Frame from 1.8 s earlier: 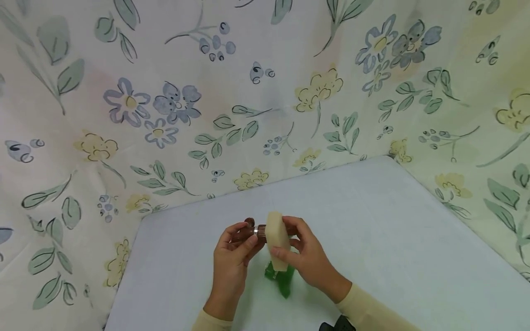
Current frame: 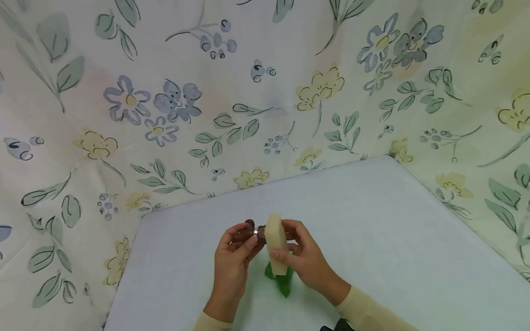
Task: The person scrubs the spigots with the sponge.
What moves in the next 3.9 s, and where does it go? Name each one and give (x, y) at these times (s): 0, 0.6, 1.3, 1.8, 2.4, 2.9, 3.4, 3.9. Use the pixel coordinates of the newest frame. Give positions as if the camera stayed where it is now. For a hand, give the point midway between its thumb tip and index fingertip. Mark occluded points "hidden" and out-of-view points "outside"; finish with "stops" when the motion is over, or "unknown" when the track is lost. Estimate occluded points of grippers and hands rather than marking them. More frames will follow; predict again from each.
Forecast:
beige sponge: (277, 243) (275, 246) (289, 239) (289, 240) (294, 235) (298, 232) stops
brown spigot: (251, 232) (217, 230) (181, 248) (184, 252) stops
green spigot: (281, 280) (281, 280) (281, 280) (281, 280) (281, 280) (281, 280) (284, 273) (284, 269)
left hand: (250, 233) (212, 222) (184, 248) (187, 254) (206, 226) (269, 248) (278, 269) (278, 268)
right hand: (275, 238) (274, 243) (288, 233) (288, 234) (293, 230) (298, 227) stops

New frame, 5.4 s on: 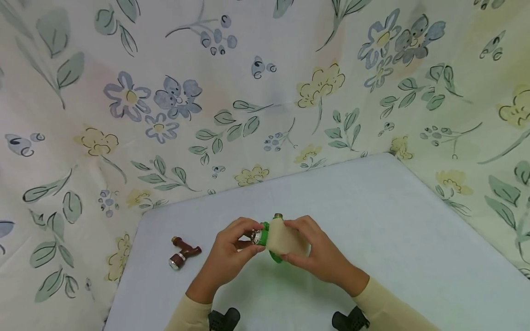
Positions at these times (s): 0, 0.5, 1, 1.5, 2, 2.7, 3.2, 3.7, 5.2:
beige sponge: (286, 239) (289, 235) (293, 229) (291, 234) (284, 241) (279, 244) (281, 243) (288, 237) (289, 237)
right hand: (283, 242) (287, 236) (291, 231) (288, 236) (281, 243) (276, 248) (278, 246) (284, 239) (284, 239)

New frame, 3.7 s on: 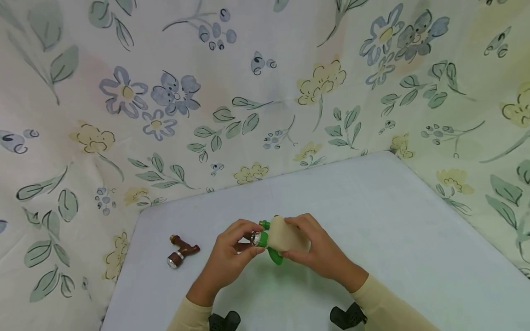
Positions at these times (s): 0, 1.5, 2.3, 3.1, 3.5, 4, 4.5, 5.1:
green spigot: (267, 242) (267, 245) (263, 232) (265, 233) (269, 236) (268, 234) (266, 232) (263, 232)
left hand: (262, 240) (263, 244) (254, 230) (253, 233) (256, 236) (255, 235) (253, 233) (252, 232)
right hand: (284, 238) (284, 239) (286, 238) (286, 233) (291, 225) (289, 229) (286, 234) (284, 238)

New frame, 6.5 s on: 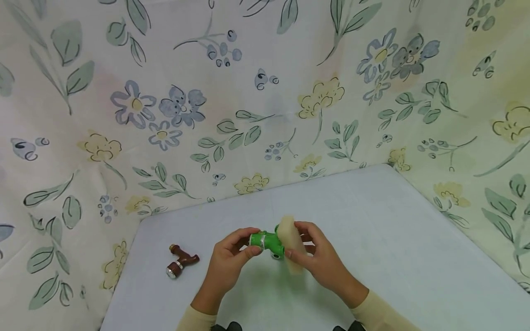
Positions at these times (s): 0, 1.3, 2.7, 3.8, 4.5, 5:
beige sponge: (291, 243) (289, 248) (289, 250) (275, 251) (292, 237) (286, 244)
left hand: (258, 242) (255, 243) (255, 242) (268, 254) (273, 261) (272, 259)
right hand: (288, 238) (287, 244) (287, 245) (274, 249) (290, 234) (285, 241)

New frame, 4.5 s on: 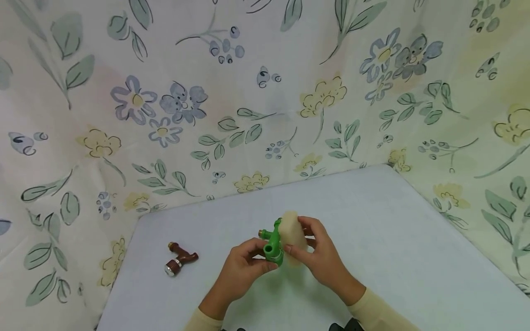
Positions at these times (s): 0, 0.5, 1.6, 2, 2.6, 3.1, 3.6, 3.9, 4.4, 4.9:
beige sponge: (293, 236) (287, 244) (287, 243) (290, 238) (291, 239) (282, 248) (284, 246) (288, 243) (295, 236) (291, 240)
right hand: (290, 233) (286, 240) (284, 240) (288, 236) (288, 236) (280, 245) (281, 244) (285, 240) (292, 232) (289, 236)

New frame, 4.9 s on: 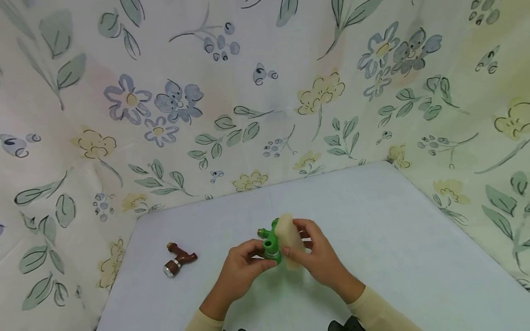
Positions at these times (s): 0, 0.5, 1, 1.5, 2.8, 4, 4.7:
beige sponge: (290, 239) (283, 246) (278, 252) (286, 243) (278, 251) (289, 256) (282, 258)
green spigot: (272, 246) (267, 246) (264, 241) (269, 246) (263, 240) (269, 241) (263, 235)
left hand: (273, 259) (272, 258) (270, 255) (272, 258) (267, 252) (270, 250) (267, 245)
right hand: (287, 235) (281, 243) (276, 249) (283, 239) (277, 249) (284, 246) (280, 253)

